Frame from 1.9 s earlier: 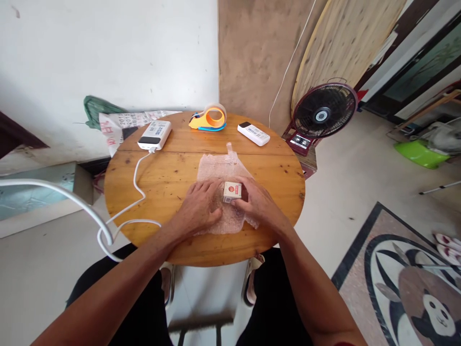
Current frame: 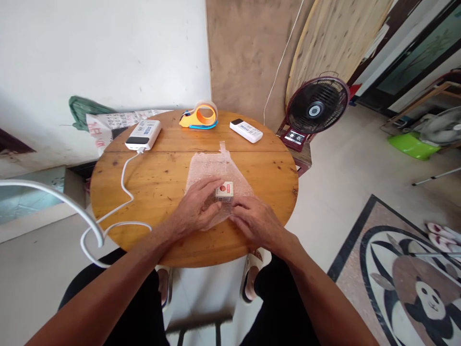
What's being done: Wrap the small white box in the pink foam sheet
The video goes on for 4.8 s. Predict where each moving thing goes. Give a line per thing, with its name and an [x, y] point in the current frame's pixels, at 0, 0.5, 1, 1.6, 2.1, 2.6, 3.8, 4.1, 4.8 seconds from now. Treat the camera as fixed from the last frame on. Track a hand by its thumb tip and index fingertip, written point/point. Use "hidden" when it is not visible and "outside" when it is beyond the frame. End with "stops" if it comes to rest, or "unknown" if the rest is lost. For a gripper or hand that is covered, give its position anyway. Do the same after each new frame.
small white box with red print: [225, 191] [223, 190] [223, 193] [222, 198] [222, 198] [222, 198] [217, 199] stops
left hand: [219, 203]/[226, 184] [217, 198]/[216, 186] [219, 190]/[215, 193] [217, 193]/[214, 197] [217, 193]/[215, 194] [214, 192]/[216, 190] [213, 191]/[221, 190] [203, 194]/[207, 180] [199, 193]/[189, 182]
right hand: [235, 216]/[233, 221] [233, 189]/[232, 194] [229, 189]/[228, 190] [230, 192]/[230, 197] [231, 190]/[233, 196] [232, 188]/[233, 189] [222, 200]/[219, 196] [221, 204]/[221, 198] [219, 203]/[222, 200]

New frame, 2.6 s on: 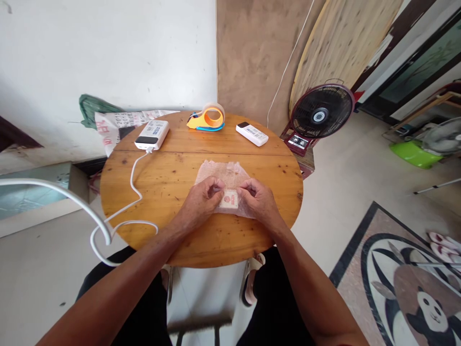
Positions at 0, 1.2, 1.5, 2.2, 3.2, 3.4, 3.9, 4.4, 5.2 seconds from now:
pink foam sheet: [226, 185] [222, 183] [221, 186] [218, 188] [217, 187] [217, 187] [218, 187] [221, 185] [227, 179]
left hand: [222, 194]/[224, 191] [221, 193]/[228, 192] [212, 195]/[215, 181] [207, 194]/[197, 183] [197, 197]/[188, 188] [195, 205]/[188, 196] [212, 201]/[202, 207] [217, 194]/[213, 199] [228, 199]/[230, 198]
right hand: [240, 190]/[240, 192] [230, 202]/[227, 197] [229, 206]/[228, 200] [227, 205]/[230, 202] [227, 204]/[230, 202] [227, 204]/[230, 202] [227, 204]/[231, 202] [226, 204]/[229, 202] [231, 201]/[229, 193]

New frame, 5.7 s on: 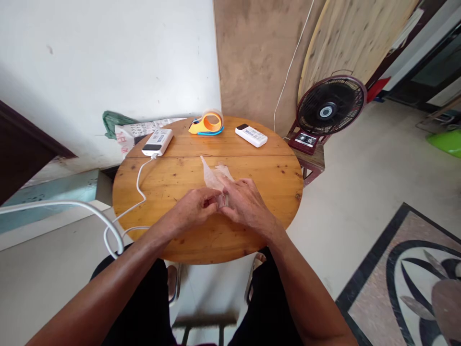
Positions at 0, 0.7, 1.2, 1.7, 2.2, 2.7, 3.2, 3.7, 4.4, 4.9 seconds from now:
pink foam sheet: [218, 183] [222, 187] [228, 190] [230, 190] [226, 189] [228, 187] [228, 187] [226, 184] [223, 182] [219, 183]
left hand: [215, 205]/[220, 209] [218, 205]/[226, 197] [219, 206]/[226, 199] [219, 206]/[226, 199] [218, 206]/[225, 202] [216, 206]/[226, 202] [218, 209]/[225, 206] [221, 208]/[227, 205] [219, 208]/[229, 199] [220, 206]/[227, 205]
right hand: [223, 206]/[217, 179] [231, 196]/[222, 188] [206, 162]/[219, 169] [218, 155]/[225, 160] [255, 195]/[258, 197] [235, 199]/[235, 193] [238, 199]/[246, 204] [238, 199]/[238, 195] [228, 189]/[237, 172] [226, 212]/[235, 188]

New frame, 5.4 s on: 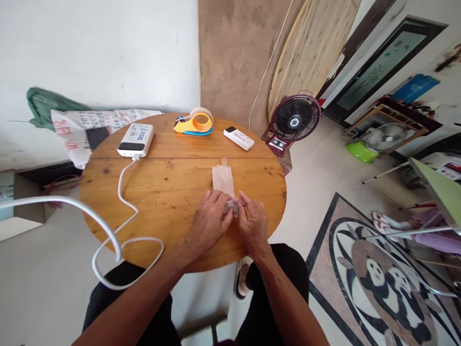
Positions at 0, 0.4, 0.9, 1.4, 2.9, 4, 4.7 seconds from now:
right hand: [241, 204]/[238, 193] [238, 205]/[233, 194] [243, 208]/[238, 195] [236, 209]/[233, 194] [239, 196]/[231, 190] [236, 213]/[230, 199] [233, 179]/[233, 176]

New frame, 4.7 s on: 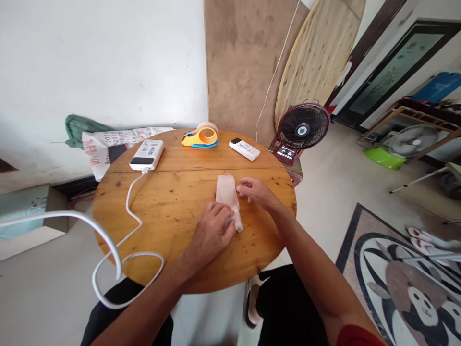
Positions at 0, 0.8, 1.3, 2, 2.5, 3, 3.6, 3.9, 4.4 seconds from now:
pink foam sheet: [228, 200] [230, 199] [229, 216] [230, 225] [231, 227] [230, 229] [230, 230] [227, 229] [227, 224]
left hand: [230, 220]/[235, 222] [229, 220]/[234, 218] [228, 220]/[220, 199] [223, 223]/[227, 217] [222, 224]/[223, 225] [221, 228]/[228, 225] [226, 231]/[228, 223] [225, 223]/[226, 222] [230, 229]/[235, 213]
right hand: [237, 191]/[237, 188] [230, 186]/[237, 187] [236, 218]/[233, 218] [237, 228]/[228, 228] [235, 231]/[229, 230] [238, 236]/[230, 233] [239, 235]/[233, 231] [226, 246]/[230, 210] [230, 227]/[225, 211]

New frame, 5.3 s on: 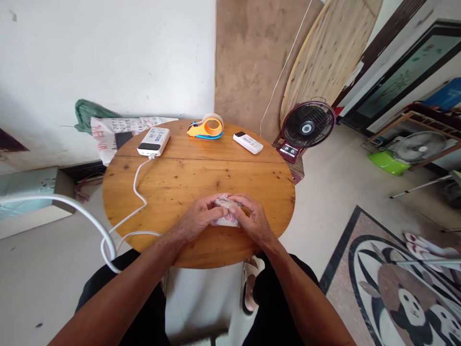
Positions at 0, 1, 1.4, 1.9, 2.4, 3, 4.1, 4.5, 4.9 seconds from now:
left hand: [230, 209]/[235, 202] [236, 218]/[239, 209] [235, 217]/[236, 207] [231, 209]/[234, 198] [226, 202]/[231, 194] [229, 203]/[229, 195] [228, 203]/[232, 197] [230, 206]/[233, 198] [232, 211]/[233, 199]
right hand: [231, 208]/[226, 202] [238, 204]/[232, 206] [237, 210]/[231, 211] [239, 214]/[231, 209] [231, 219]/[228, 208] [233, 221]/[239, 203] [224, 227]/[234, 202] stops

